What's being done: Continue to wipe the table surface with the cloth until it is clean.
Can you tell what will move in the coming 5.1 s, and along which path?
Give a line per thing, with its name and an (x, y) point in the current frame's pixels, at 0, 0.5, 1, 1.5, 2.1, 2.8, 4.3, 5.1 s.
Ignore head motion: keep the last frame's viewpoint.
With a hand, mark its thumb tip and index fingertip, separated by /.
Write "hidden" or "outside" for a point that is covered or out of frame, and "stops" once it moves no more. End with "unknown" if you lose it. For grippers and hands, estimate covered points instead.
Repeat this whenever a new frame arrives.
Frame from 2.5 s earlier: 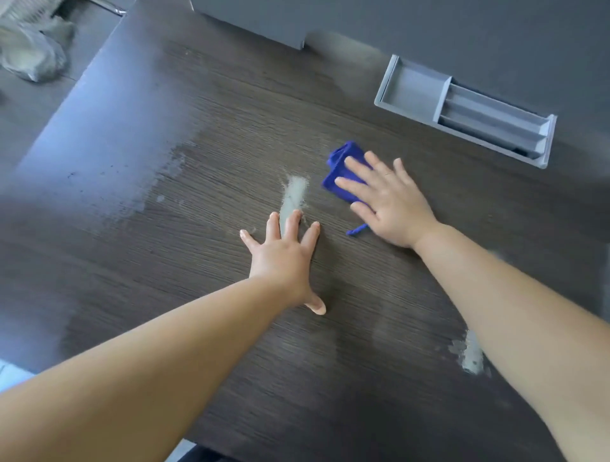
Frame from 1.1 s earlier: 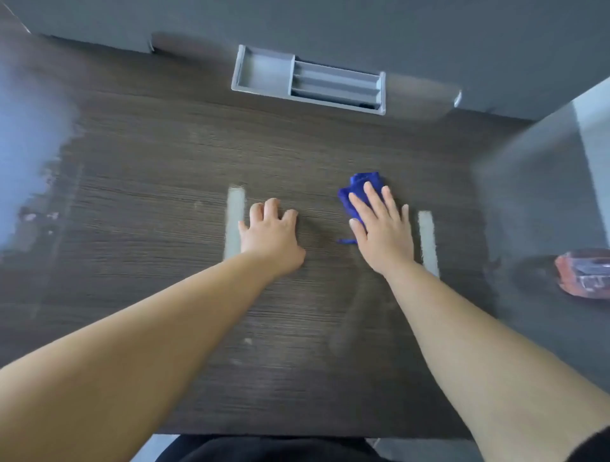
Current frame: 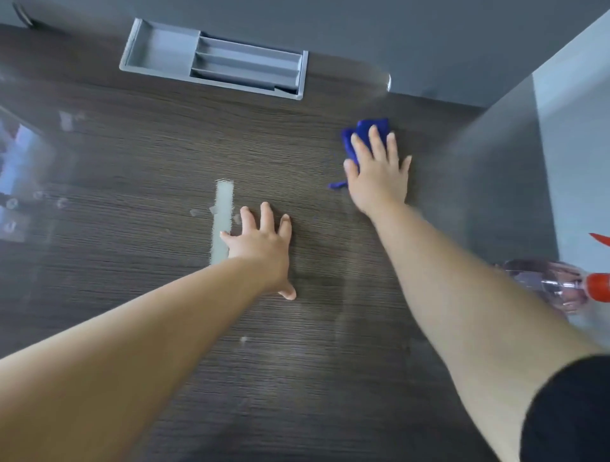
blue cloth: (368, 145) (375, 255) (394, 304) (407, 288) (433, 373) (224, 396) (173, 281) outside
left hand: (297, 294)/(284, 209) (297, 296)/(284, 210) (301, 295)/(300, 231) (303, 386)/(307, 321) (278, 423)/(283, 350) (162, 408)/(160, 359) outside outside
right hand: (351, 160)/(356, 137) (354, 276)/(357, 249) (374, 332)/(379, 298) (383, 309)/(394, 280) (403, 383)/(420, 354) (213, 449)/(213, 400) (135, 294)/(162, 259) (0, 407)/outside

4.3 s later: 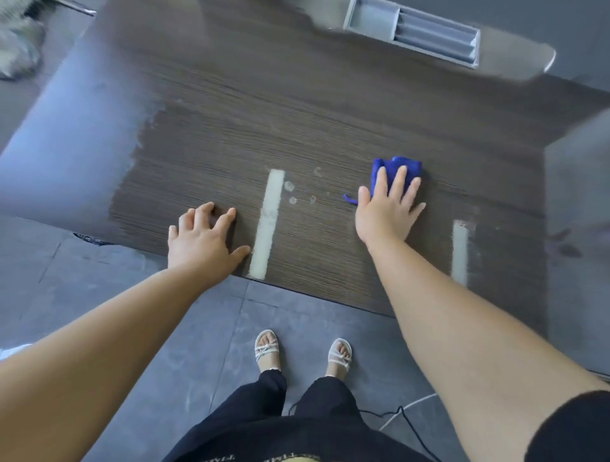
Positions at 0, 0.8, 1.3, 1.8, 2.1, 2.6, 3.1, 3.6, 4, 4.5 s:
blue cloth: (395, 181) (262, 218) (225, 226) (220, 177) (304, 78) (295, 45) (301, 19) (265, 10) (235, 27) (196, 83)
left hand: (250, 243)/(231, 204) (236, 224)/(227, 203) (194, 222)/(178, 196) (184, 182)/(169, 161) (200, 159)/(183, 138) (209, 133)/(187, 118) (232, 138)/(191, 102) (232, 136)/(189, 95) (190, 135)/(175, 114) (116, 182)/(109, 164)
right hand: (364, 187)/(381, 166) (270, 248)/(258, 228) (235, 258)/(221, 238) (228, 208)/(216, 189) (289, 95)/(294, 74) (284, 64)/(287, 44) (289, 32)/(293, 16) (249, 25)/(254, 7) (231, 48)/(228, 31) (196, 108)/(190, 90)

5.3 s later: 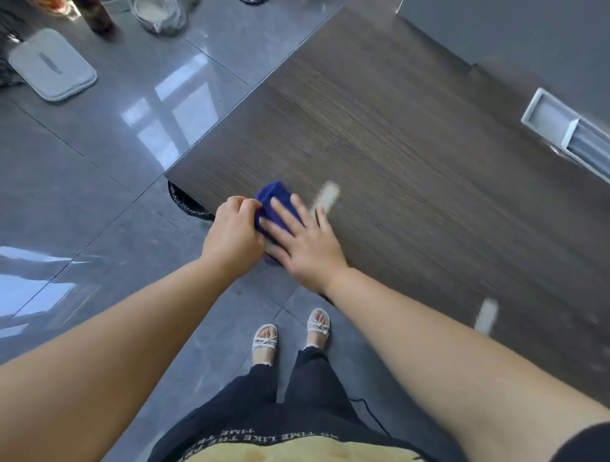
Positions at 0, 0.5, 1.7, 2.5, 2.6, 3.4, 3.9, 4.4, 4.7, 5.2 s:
blue cloth: (276, 211) (300, 234) (552, 398) outside outside outside outside outside (551, 422) (547, 421)
left hand: (252, 231)/(256, 204) (268, 240)/(275, 216) (492, 376)/(500, 350) (540, 431)/(555, 398) (541, 431)/(556, 397) (537, 431)/(560, 399) (521, 422)/(540, 391) (514, 426)/(533, 390) (496, 416)/(504, 375) (473, 398)/(470, 347)
right hand: (270, 244)/(264, 219) (296, 266)/(291, 242) (538, 425)/(532, 392) outside/(604, 456) outside/(586, 441) outside outside outside/(604, 461) (520, 460)/(547, 419) (515, 457)/(540, 420)

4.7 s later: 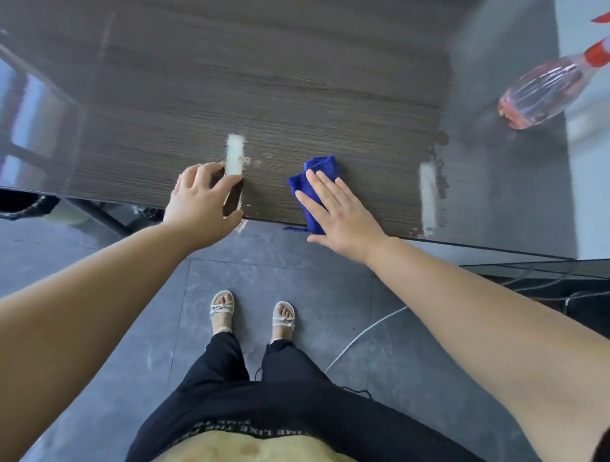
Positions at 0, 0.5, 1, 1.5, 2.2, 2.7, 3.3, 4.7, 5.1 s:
blue cloth: (315, 191) (312, 193) (322, 197) (261, 191) (225, 185) (134, 166) (90, 160) outside (76, 172)
left hand: (241, 208)/(237, 170) (215, 205)/(198, 163) (188, 208)/(197, 162) (167, 204)/(187, 165) (77, 191)/(84, 157) (64, 192)/(86, 156) outside outside outside
right hand: (313, 239)/(304, 190) (313, 240)/(299, 194) (325, 239)/(307, 194) (273, 235)/(246, 189) (241, 235)/(208, 182) (127, 205)/(103, 156) (102, 215)/(69, 163) outside (115, 213)/(55, 175)

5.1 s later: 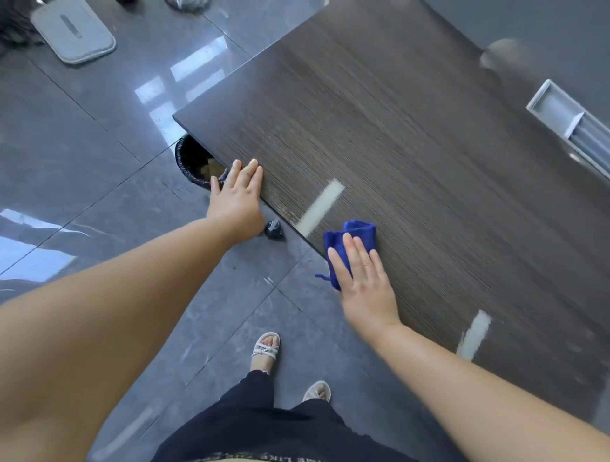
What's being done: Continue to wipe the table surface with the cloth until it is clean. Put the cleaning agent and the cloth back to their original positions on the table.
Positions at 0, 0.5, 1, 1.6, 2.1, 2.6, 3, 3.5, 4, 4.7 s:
blue cloth: (348, 250) (332, 228) (357, 242) (455, 329) (546, 417) (536, 410) (557, 424) outside outside outside
left hand: (255, 208)/(257, 162) (276, 228)/(278, 188) (315, 261)/(326, 222) (383, 332)/(400, 290) (440, 371)/(454, 336) (499, 418)/(517, 372) (485, 440)/(513, 373) (510, 437)/(512, 389) outside outside
right hand: (347, 294)/(339, 247) (320, 269)/(322, 224) (330, 266)/(343, 226) (417, 360)/(444, 321) (514, 441)/(543, 409) (510, 438)/(535, 409) (516, 446)/(551, 417) outside outside outside

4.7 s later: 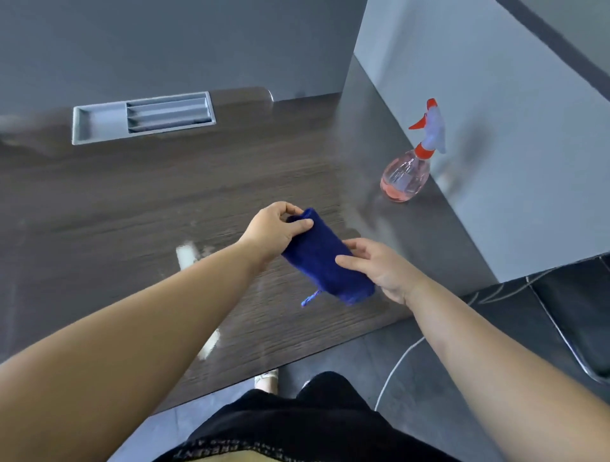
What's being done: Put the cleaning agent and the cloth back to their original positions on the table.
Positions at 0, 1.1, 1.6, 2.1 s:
blue cloth: (327, 257) (426, 207) (332, 124) (329, 103)
pink spray bottle with red trigger: (412, 167) (368, 165) (285, 142) (289, 122)
left hand: (313, 220)/(306, 216) (392, 179)/(368, 158) (306, 148)/(283, 127) (308, 123)/(283, 107)
right hand: (334, 259)/(331, 248) (420, 195)/(418, 192) (340, 112)/(333, 106) (326, 120)/(321, 110)

